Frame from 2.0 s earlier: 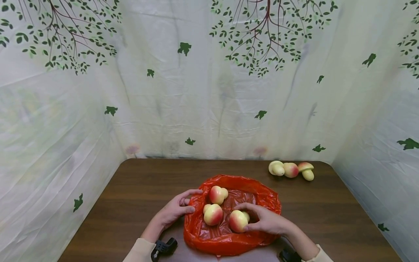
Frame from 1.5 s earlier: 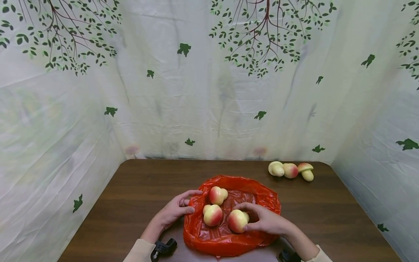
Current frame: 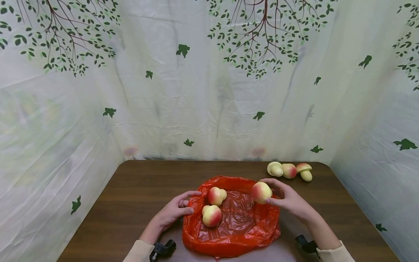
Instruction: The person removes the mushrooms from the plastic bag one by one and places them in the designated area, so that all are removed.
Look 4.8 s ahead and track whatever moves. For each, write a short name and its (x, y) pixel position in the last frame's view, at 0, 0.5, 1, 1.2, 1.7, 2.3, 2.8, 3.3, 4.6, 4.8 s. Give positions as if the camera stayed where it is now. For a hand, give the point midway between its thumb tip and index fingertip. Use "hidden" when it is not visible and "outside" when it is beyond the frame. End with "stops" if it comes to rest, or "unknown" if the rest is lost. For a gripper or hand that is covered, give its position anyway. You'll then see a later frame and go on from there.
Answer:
red and yellow toy mushroom: (262, 193) (272, 186) (281, 183) (285, 182) stops
right hand: (257, 190) (268, 183) (276, 180) (280, 179) stops

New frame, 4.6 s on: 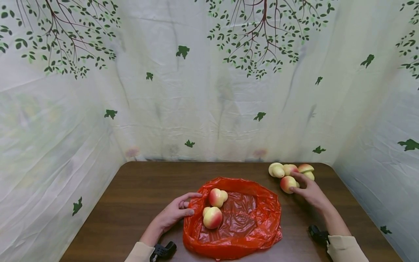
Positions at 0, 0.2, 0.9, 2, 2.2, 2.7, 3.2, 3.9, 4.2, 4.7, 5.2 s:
right hand: (284, 180) (284, 179) (284, 173) (262, 174) (256, 174) (242, 175) (228, 177) (214, 185) (212, 189) (211, 192) (210, 195)

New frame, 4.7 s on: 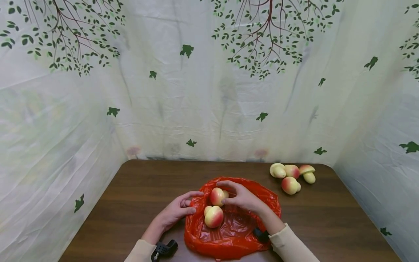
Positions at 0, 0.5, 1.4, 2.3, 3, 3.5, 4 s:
red and yellow toy mushroom: (219, 196) (219, 197) (219, 200) (226, 190) (243, 178) (258, 176) (271, 176)
right hand: (212, 192) (212, 194) (211, 197) (220, 188) (237, 175) (252, 173) (265, 173)

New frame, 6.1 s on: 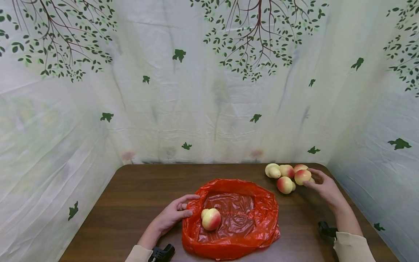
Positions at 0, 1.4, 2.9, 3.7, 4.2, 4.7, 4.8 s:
right hand: (299, 175) (299, 179) (299, 167) (270, 170) (248, 180) (231, 186) (227, 188)

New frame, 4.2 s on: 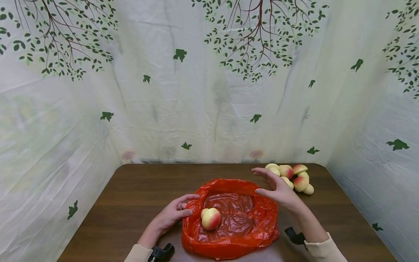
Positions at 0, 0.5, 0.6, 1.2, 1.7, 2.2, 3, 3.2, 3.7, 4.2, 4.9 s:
red and yellow toy mushroom: (211, 218) (211, 218) (211, 218) (211, 218) (211, 218) (210, 219) (210, 222) (210, 222) (214, 214) (227, 199) (257, 189)
right hand: (248, 179) (231, 186) (227, 187) (210, 199) (204, 210) (204, 214) (203, 220) (203, 220) (207, 213) (222, 200) (252, 190)

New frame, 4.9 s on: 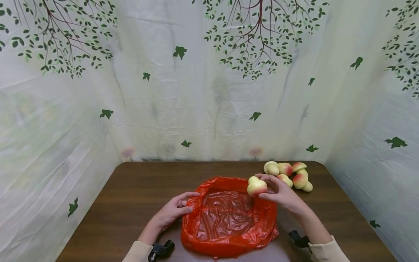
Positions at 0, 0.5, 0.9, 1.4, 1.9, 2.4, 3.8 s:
red and yellow toy mushroom: (257, 187) (275, 189) (287, 192) (296, 195) stops
right hand: (252, 187) (271, 188) (282, 191) (290, 195) (293, 197) (294, 196) (299, 192)

